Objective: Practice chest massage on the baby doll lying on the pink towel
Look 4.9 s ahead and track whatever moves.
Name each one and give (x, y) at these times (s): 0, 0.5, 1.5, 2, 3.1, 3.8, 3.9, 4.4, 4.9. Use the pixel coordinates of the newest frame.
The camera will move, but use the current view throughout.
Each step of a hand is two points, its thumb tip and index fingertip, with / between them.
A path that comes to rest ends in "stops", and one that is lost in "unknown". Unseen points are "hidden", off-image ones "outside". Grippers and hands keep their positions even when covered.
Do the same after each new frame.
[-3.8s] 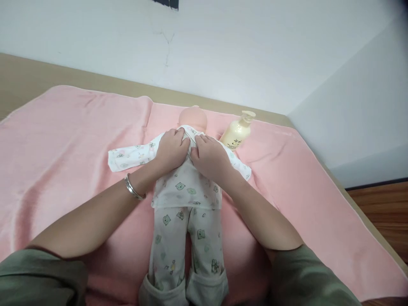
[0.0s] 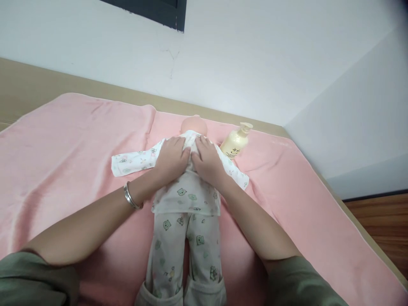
right hand: (194, 153)/(194, 140) (194, 157)/(194, 146) (196, 152)/(192, 138) (197, 153)/(192, 139) (195, 150)/(195, 142) (195, 150)/(195, 143) (194, 151)/(192, 144) (243, 124)/(248, 107) (233, 126)/(232, 126)

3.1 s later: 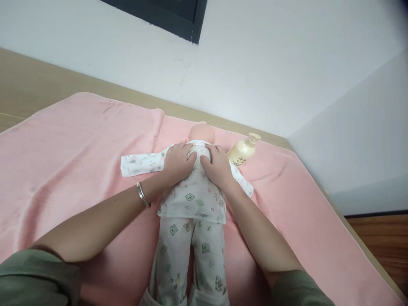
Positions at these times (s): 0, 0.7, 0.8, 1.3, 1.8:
left hand: (194, 152)/(194, 149) (195, 149)/(197, 145) (196, 145)/(197, 147) (239, 105)/(242, 118) (235, 111)/(240, 124)
right hand: (203, 156)/(203, 147) (203, 155)/(202, 149) (202, 156)/(200, 149) (253, 134)/(257, 117) (242, 135)/(240, 134)

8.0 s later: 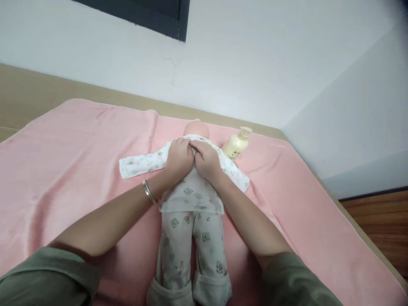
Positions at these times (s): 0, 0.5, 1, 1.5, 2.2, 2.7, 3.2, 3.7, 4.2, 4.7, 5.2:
left hand: (187, 146)/(193, 150) (189, 150)/(193, 146) (189, 150)/(192, 147) (187, 149)/(190, 145) (187, 148)/(191, 148) (195, 157)/(196, 160) (192, 153)/(192, 156) (189, 147)/(189, 155) (190, 152)/(189, 157) (192, 151)/(192, 156) (190, 149)/(189, 154)
right hand: (197, 152)/(185, 144) (194, 160)/(194, 147) (193, 160)/(193, 147) (191, 164)/(192, 148) (192, 160)/(185, 146) (201, 150)/(210, 141) (198, 155)/(201, 147) (197, 158)/(198, 151) (198, 156)/(201, 156) (199, 151)/(200, 151) (199, 156)/(202, 162)

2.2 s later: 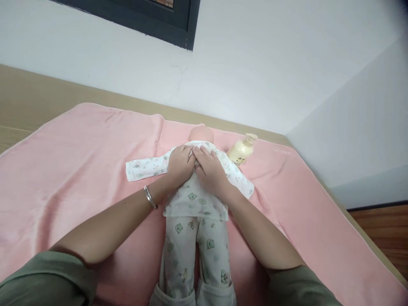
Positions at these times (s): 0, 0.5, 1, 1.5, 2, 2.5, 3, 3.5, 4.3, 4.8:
left hand: (193, 152)/(196, 153) (200, 162)/(201, 165) (197, 158)/(197, 160) (194, 152)/(194, 160) (195, 157)/(195, 161) (197, 156)/(197, 161) (195, 153)/(194, 159) (196, 154)/(195, 155) (199, 158)/(199, 161) (195, 152)/(194, 158)
right hand: (197, 165)/(190, 151) (206, 155)/(215, 146) (203, 160)/(206, 152) (202, 163)/(203, 156) (203, 161)/(206, 161) (204, 156)/(205, 156) (204, 161)/(206, 166) (204, 153)/(207, 150) (205, 154)/(207, 154) (205, 162)/(205, 167)

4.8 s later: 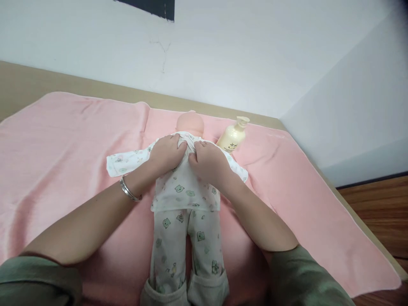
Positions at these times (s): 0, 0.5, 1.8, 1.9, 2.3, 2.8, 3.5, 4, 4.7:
left hand: (182, 142)/(182, 149) (186, 149)/(188, 154) (186, 145)/(185, 146) (184, 144)/(182, 143) (185, 144)/(183, 141) (186, 146)/(185, 146) (185, 146)/(184, 149) (185, 143)/(182, 144) (187, 145)/(186, 148)
right hand: (193, 152)/(194, 158) (194, 143)/(195, 144) (193, 143)/(196, 144) (192, 147)/(194, 148) (193, 144)/(198, 138) (193, 144)/(196, 140) (192, 147)/(192, 149) (192, 148)/(191, 150) (194, 143)/(194, 148)

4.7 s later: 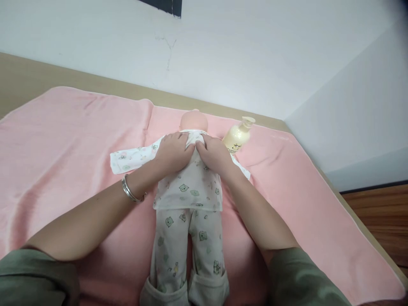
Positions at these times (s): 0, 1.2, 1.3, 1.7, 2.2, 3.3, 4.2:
left hand: (191, 144)/(189, 147) (191, 144)/(190, 138) (190, 143)/(190, 140) (189, 145)/(191, 140) (187, 144)/(186, 146) (189, 147)/(189, 151) (186, 145)/(188, 149)
right hand: (198, 142)/(198, 147) (199, 140)/(199, 144) (199, 140)/(199, 143) (198, 141)/(201, 138) (195, 150)/(193, 153) (197, 142)/(197, 144) (194, 147)/(195, 143)

